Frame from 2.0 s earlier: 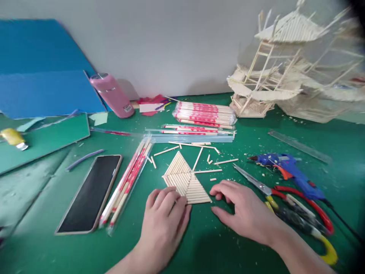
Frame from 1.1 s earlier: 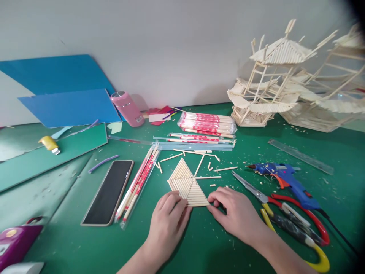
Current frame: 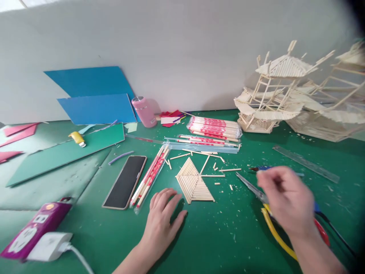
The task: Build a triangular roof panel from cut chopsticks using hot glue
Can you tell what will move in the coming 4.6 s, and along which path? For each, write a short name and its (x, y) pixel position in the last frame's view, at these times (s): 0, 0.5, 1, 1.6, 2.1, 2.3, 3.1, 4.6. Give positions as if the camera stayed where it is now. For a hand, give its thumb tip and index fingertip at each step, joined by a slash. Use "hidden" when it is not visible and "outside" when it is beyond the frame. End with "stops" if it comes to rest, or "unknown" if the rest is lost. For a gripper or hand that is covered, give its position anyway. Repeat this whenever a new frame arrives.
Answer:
cut chopstick piece: (230, 170) (230, 170) (224, 167) (202, 198) (199, 200) (198, 200) (198, 199) (203, 198)
left hand: (181, 210)/(182, 198) (186, 204)/(194, 193) (188, 201)/(195, 192) (187, 202)/(189, 196) (189, 203)/(193, 198) (192, 202)/(196, 198) (193, 199)/(195, 202) (191, 199)/(195, 193)
right hand: (258, 174)/(263, 180) (261, 167)/(258, 169) (225, 167)/(225, 166) (208, 201)/(200, 195) (204, 202)/(197, 193) (204, 201)/(197, 192) (203, 201)/(198, 195) (220, 199)/(215, 198)

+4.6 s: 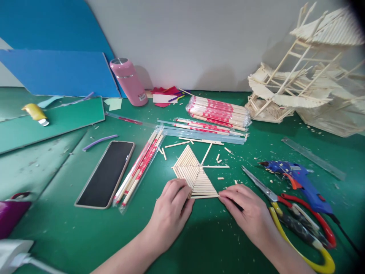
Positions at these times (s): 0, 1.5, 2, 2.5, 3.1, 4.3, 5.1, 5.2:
left hand: (191, 198)/(195, 191) (188, 199)/(197, 198) (189, 198)/(196, 196) (189, 198)/(195, 197) (189, 197)/(196, 195) (188, 197)/(196, 196) (191, 201)/(196, 193) (199, 201)/(199, 179)

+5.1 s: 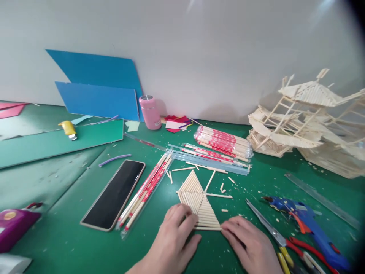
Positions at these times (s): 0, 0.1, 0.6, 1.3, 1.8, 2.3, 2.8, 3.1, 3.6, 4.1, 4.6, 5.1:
chopstick roof panel with spokes: (198, 201) (198, 201) (198, 201) (198, 201) (198, 201) (198, 201) (198, 201) (198, 198) (198, 197) (198, 196) stops
left hand: (196, 232)/(201, 223) (204, 233)/(205, 208) (216, 226)/(213, 193) (213, 222)/(213, 192) (212, 221)/(212, 193) (212, 221)/(213, 193) (214, 221)/(214, 192) (202, 226)/(203, 192) (197, 220)/(201, 203) (194, 220)/(201, 204) stops
right hand: (226, 231)/(220, 232) (226, 232)/(219, 230) (227, 227)/(220, 229) (226, 222)/(220, 226) (227, 220)/(221, 226) (227, 220)/(221, 225) (228, 221)/(220, 224) (228, 225)/(220, 225) (228, 225)/(221, 225) (227, 223)/(220, 224) stops

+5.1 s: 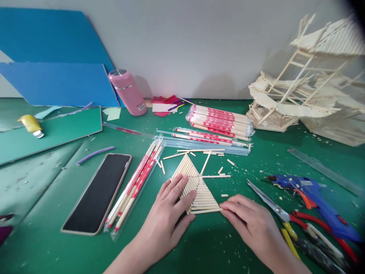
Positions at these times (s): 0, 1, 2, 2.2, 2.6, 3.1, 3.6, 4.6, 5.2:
cut chopstick piece: (206, 211) (207, 209) (207, 210) (207, 209) (206, 211) (206, 210) (206, 210) (205, 210) (206, 225)
chopstick roof panel with spokes: (193, 183) (194, 181) (194, 183) (194, 183) (194, 183) (194, 183) (194, 183) (194, 183) (196, 195)
left hand: (189, 212)/(197, 195) (186, 207)/(199, 205) (186, 209)/(200, 204) (186, 209)/(199, 204) (188, 214)/(196, 194) (187, 211)/(195, 200) (186, 210)/(196, 210) (189, 213)/(194, 198) (194, 226)/(200, 219)
right hand: (226, 211)/(219, 209) (226, 208)/(219, 209) (227, 210)/(221, 211) (227, 209)/(220, 210) (226, 210)/(221, 210) (227, 210)/(222, 210) (226, 209)/(221, 210) (224, 209)/(219, 210) (228, 224)/(221, 227)

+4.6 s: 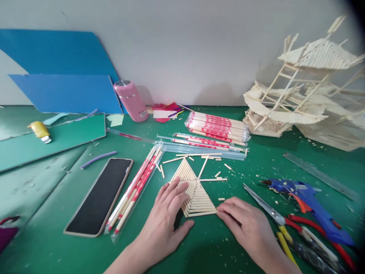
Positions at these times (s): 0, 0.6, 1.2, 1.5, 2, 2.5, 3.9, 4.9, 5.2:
cut chopstick piece: (202, 214) (203, 228) (208, 242) (208, 240) (208, 240) (212, 241) (217, 241) stops
chopstick roof panel with spokes: (192, 187) (194, 199) (197, 209) (197, 207) stops
left hand: (187, 217)/(192, 201) (191, 229)/(198, 222) (195, 244)/(201, 237) (193, 243)/(200, 232) (194, 242)/(200, 224) (195, 239)/(201, 243) (212, 251)/(218, 249) (211, 243)/(220, 242) (211, 242)/(220, 243)
right hand: (221, 212)/(217, 213) (225, 228)/(219, 231) (229, 243)/(225, 244) (231, 243)/(225, 243) (231, 243)/(225, 241) (231, 243)/(226, 240) (234, 243)/(227, 243) (320, 263)/(312, 234) (317, 261)/(307, 230)

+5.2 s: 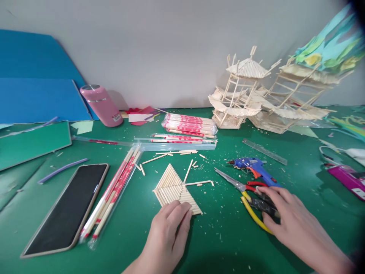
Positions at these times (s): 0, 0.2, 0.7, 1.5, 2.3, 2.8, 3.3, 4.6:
cut chopstick piece: (196, 214) (193, 214) (190, 214) (203, 221) (191, 221) (190, 220) (188, 219) (189, 217)
left hand: (189, 214)/(196, 214) (187, 211)/(194, 213) (183, 206)/(189, 206) (198, 224)/(206, 223) (165, 228)/(172, 227) (170, 225)/(174, 217) (170, 225)/(176, 219) (175, 223)/(177, 221)
right hand: (267, 212)/(260, 191) (265, 208)/(260, 189) (263, 208)/(258, 189) (238, 217)/(230, 205) (209, 219)/(204, 221) (208, 218)/(203, 221) (206, 218)/(202, 219) (209, 215)/(202, 209)

